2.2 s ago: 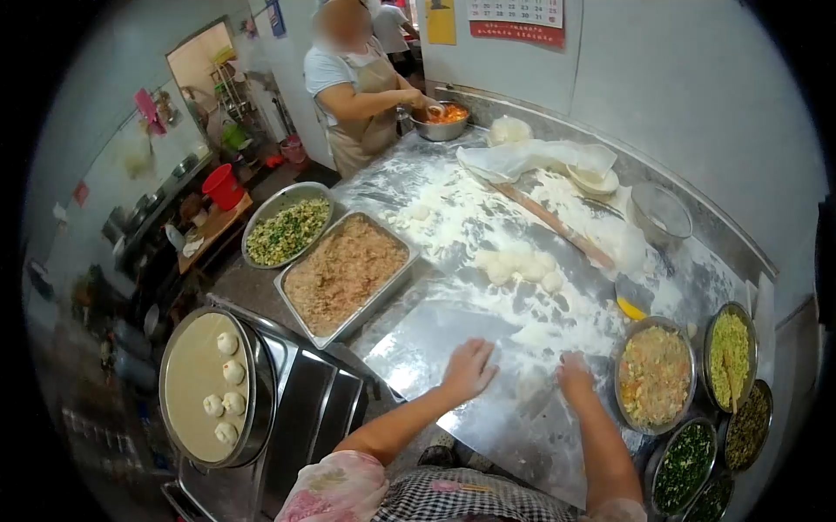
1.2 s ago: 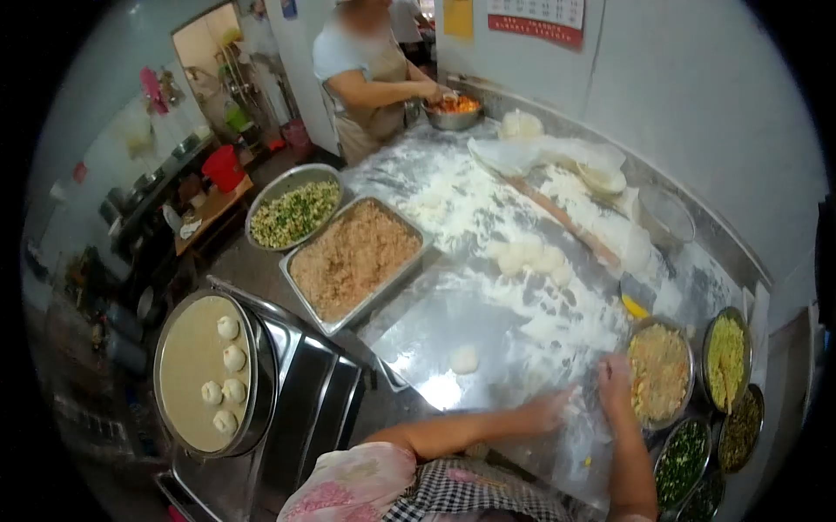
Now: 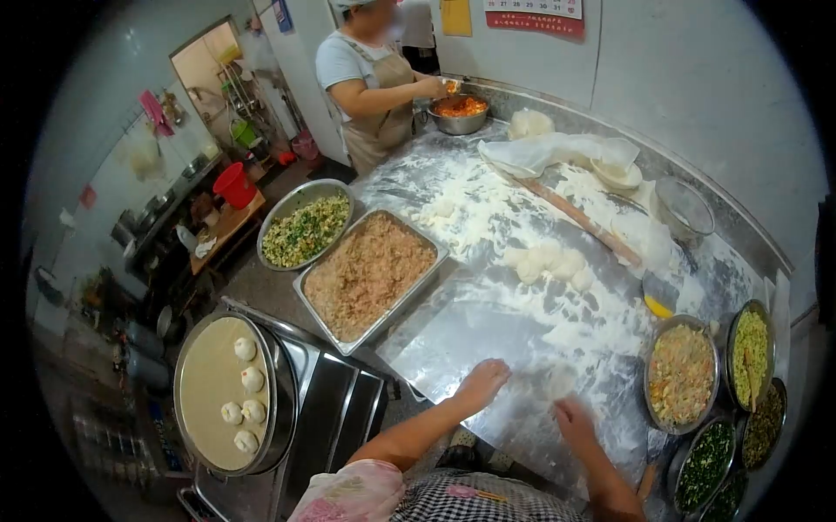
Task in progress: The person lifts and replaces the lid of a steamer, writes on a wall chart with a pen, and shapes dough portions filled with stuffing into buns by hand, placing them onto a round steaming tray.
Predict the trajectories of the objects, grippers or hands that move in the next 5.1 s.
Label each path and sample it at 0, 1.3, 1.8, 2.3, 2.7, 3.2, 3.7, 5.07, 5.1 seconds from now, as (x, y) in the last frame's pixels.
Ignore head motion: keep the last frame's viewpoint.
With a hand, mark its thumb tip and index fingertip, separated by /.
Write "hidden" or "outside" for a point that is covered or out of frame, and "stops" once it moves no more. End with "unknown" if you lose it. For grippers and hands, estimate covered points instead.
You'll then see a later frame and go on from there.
white dough portion / stuffed bun: hidden (490, 377) (521, 374) (540, 365) (565, 390) (610, 408) (640, 419) (674, 380) (678, 380)
flat wooden filling spatula: (751, 381) (751, 381) (751, 381) (751, 381) (751, 381) (755, 375) (741, 366) hidden hidden
left hand: (507, 382)/(508, 371) (486, 370)/(481, 360) (516, 375)/(521, 358) (534, 364)/(545, 349) (581, 394)/(583, 388) (624, 403)/(620, 401) (653, 416)/(648, 409) (678, 391)/(678, 377) (682, 390)/(681, 378)
right hand: (557, 410)/(556, 404) (572, 422)/(572, 427) (495, 430)/(490, 399) (563, 365)/(554, 369) (602, 382)/(606, 376) (752, 401)/(755, 398) (741, 389)/(740, 379) (696, 421)/(694, 409) (701, 422)/(699, 411)

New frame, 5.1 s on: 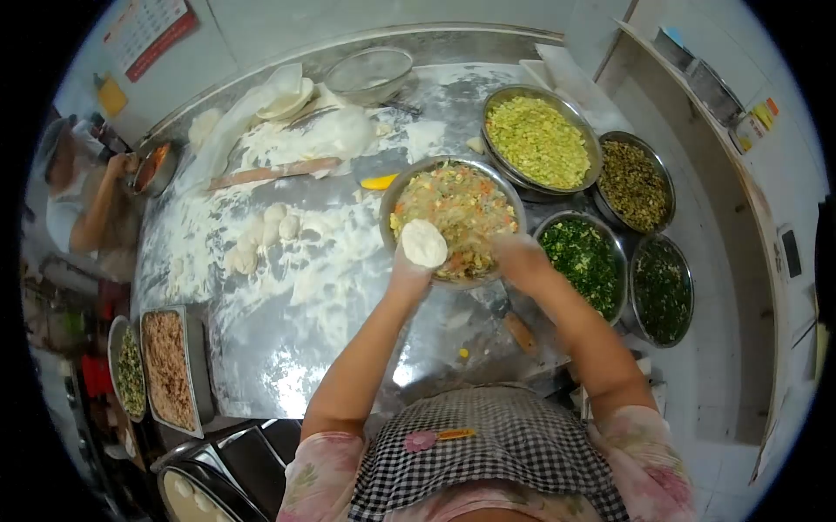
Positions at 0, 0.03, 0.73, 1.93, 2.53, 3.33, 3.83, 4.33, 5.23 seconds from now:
white dough portion / stuffed bun: (423, 243) (427, 239) (446, 235) (448, 238) (450, 241) (451, 243) (432, 218) (450, 223) (426, 204)
flat wooden filling spatula: hidden hidden (488, 246) (471, 257) (472, 261) (467, 267) (490, 232) (503, 181) (463, 211)
left hand: (441, 247)/(432, 234) (445, 243)/(437, 232) (466, 241)/(437, 222) (462, 249)/(442, 219) (462, 251)/(442, 222) (461, 251)/(445, 222) (454, 226)/(436, 206) (476, 239)/(458, 199) (446, 224)/(437, 184)
right hand: (504, 252)/(492, 243) (510, 250)/(499, 241) (509, 250)/(503, 242) (490, 267)/(476, 257) (491, 273)/(483, 269) (489, 286)/(479, 270) (514, 250)/(506, 239) (480, 224)/(471, 216) (501, 221)/(481, 198)

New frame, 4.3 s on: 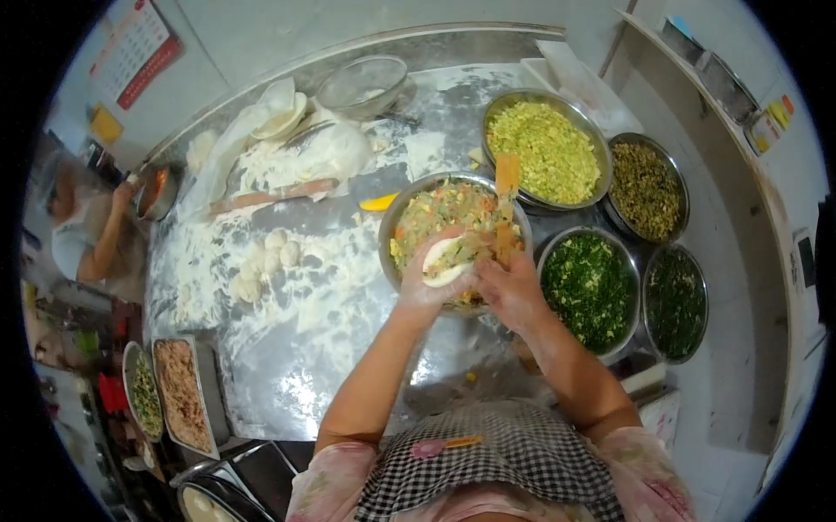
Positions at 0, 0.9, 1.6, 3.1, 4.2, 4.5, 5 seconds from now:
white dough portion / stuffed bun: (447, 261) (427, 245) (405, 252) (333, 358) (393, 430) (389, 455) (344, 510)
flat wooden filling spatula: (506, 202) (467, 235) (464, 241) (491, 237) stops
left hand: (474, 280)/(455, 232) (441, 265)/(433, 216) (409, 254)/(404, 227) (334, 383)/(308, 335) (382, 456)/(378, 430) (374, 485)/(366, 458) (309, 521)/(327, 512)
right hand: (479, 261)/(470, 251) (502, 254)/(481, 230) (476, 257)/(465, 224) (315, 383)/(306, 371) (396, 460)/(385, 448) (396, 484)/(386, 472) outside

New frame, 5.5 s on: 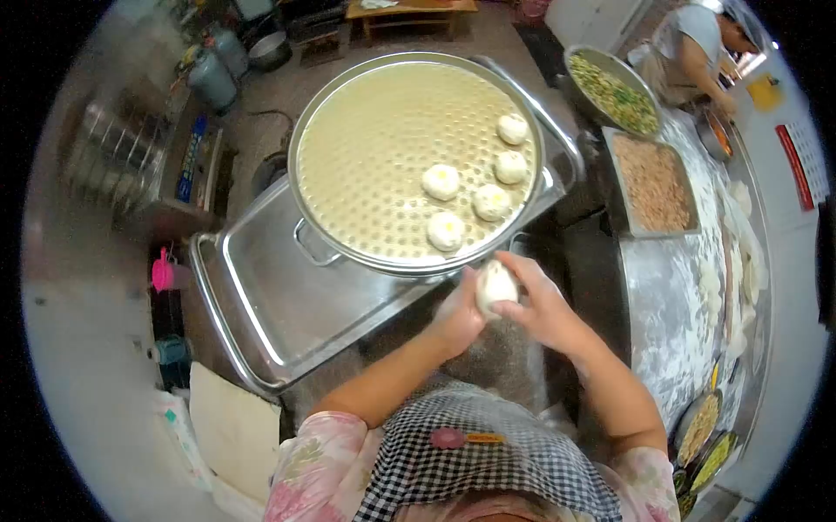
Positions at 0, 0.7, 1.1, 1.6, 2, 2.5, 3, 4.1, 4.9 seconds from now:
white dough portion / stuffed bun: (495, 288) (392, 232) (392, 232) (392, 232) (392, 232) (392, 232) (392, 232) hidden hidden
white dough portion / stuffed bun: hidden hidden hidden hidden (706, 299) hidden hidden (692, 384) (707, 419)
left hand: (470, 270)/(502, 267) (298, 237)/(337, 213) (608, 288)/(610, 293) (705, 303)/(706, 289) (703, 302)/(707, 294) (669, 345)/(679, 337) (670, 359)/(684, 335) (694, 392)/(695, 389) (704, 429)/(706, 423)
right hand: (501, 299)/(502, 265) (483, 267)/(489, 254) (621, 379)/(616, 385) (633, 462)/(630, 458) (648, 451)/(645, 446) (655, 440)/(652, 436) (654, 436)/(650, 431) (708, 411)/(706, 412) (692, 458)/(693, 455)

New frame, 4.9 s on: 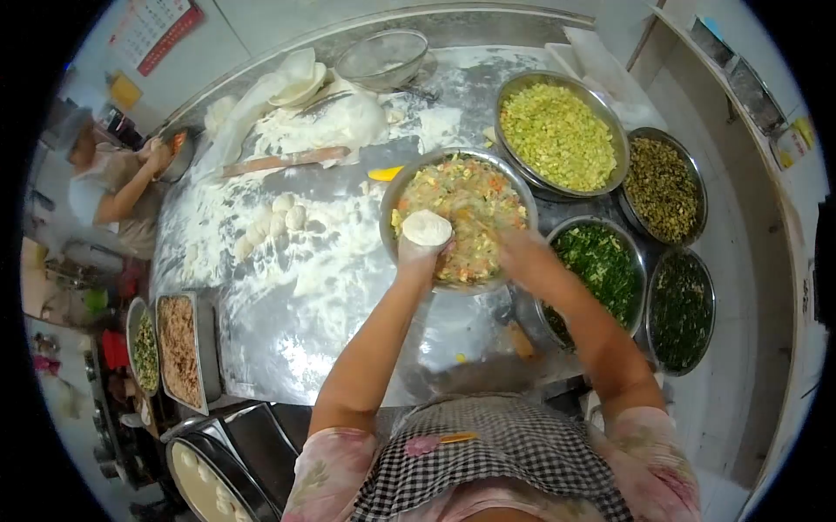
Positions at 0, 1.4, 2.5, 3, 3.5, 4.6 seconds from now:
white dough portion / stuffed bun: (426, 228) (441, 233) (448, 243) (454, 254) (430, 236) (443, 235)
flat wooden filling spatula: (487, 232) (480, 234) (475, 266) (481, 275) (467, 254) (487, 180)
left hand: (447, 231)/(440, 222) (458, 243)/(432, 217) (460, 255)/(440, 220) (466, 266)/(449, 231) (448, 245)/(432, 217) (462, 264)/(456, 205)
right hand: (506, 252)/(504, 242) (502, 252)/(491, 245) (492, 276)/(483, 270) (504, 289)/(494, 285) (501, 272)/(487, 249) (463, 239)/(461, 224)

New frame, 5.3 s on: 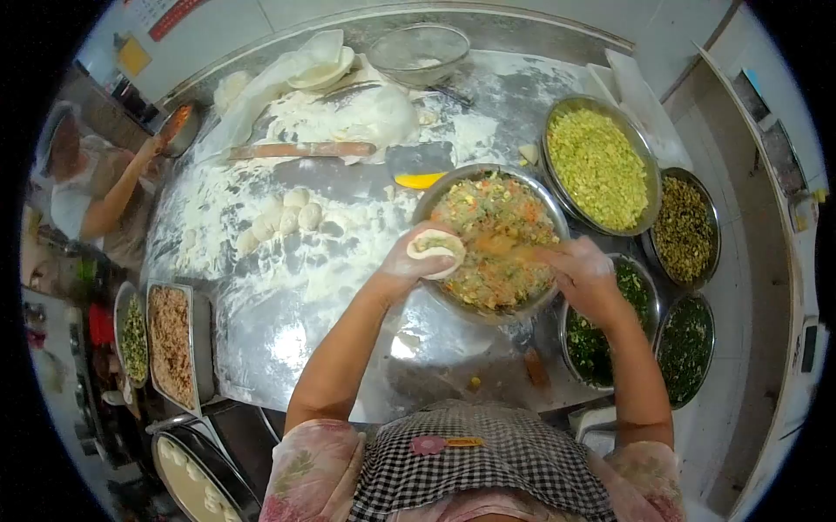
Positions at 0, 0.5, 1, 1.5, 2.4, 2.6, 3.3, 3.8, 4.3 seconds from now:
white dough portion / stuffed bun: (436, 252) (440, 289) (376, 345) (315, 362) (352, 457) (372, 486) (327, 513) outside outside
left hand: (457, 267)/(457, 236) (456, 312)/(453, 266) (404, 367)/(396, 295) (346, 368)/(322, 313) (347, 457)/(353, 424) (374, 483)/(375, 458) (331, 513)/(313, 490) (270, 520)/(280, 514) outside
right hand: (552, 274)/(534, 253) (474, 296)/(470, 276) (397, 354)/(389, 334) (323, 377)/(309, 358) (366, 466)/(360, 461) (383, 495)/(378, 488) (333, 521)/(328, 516) outside outside

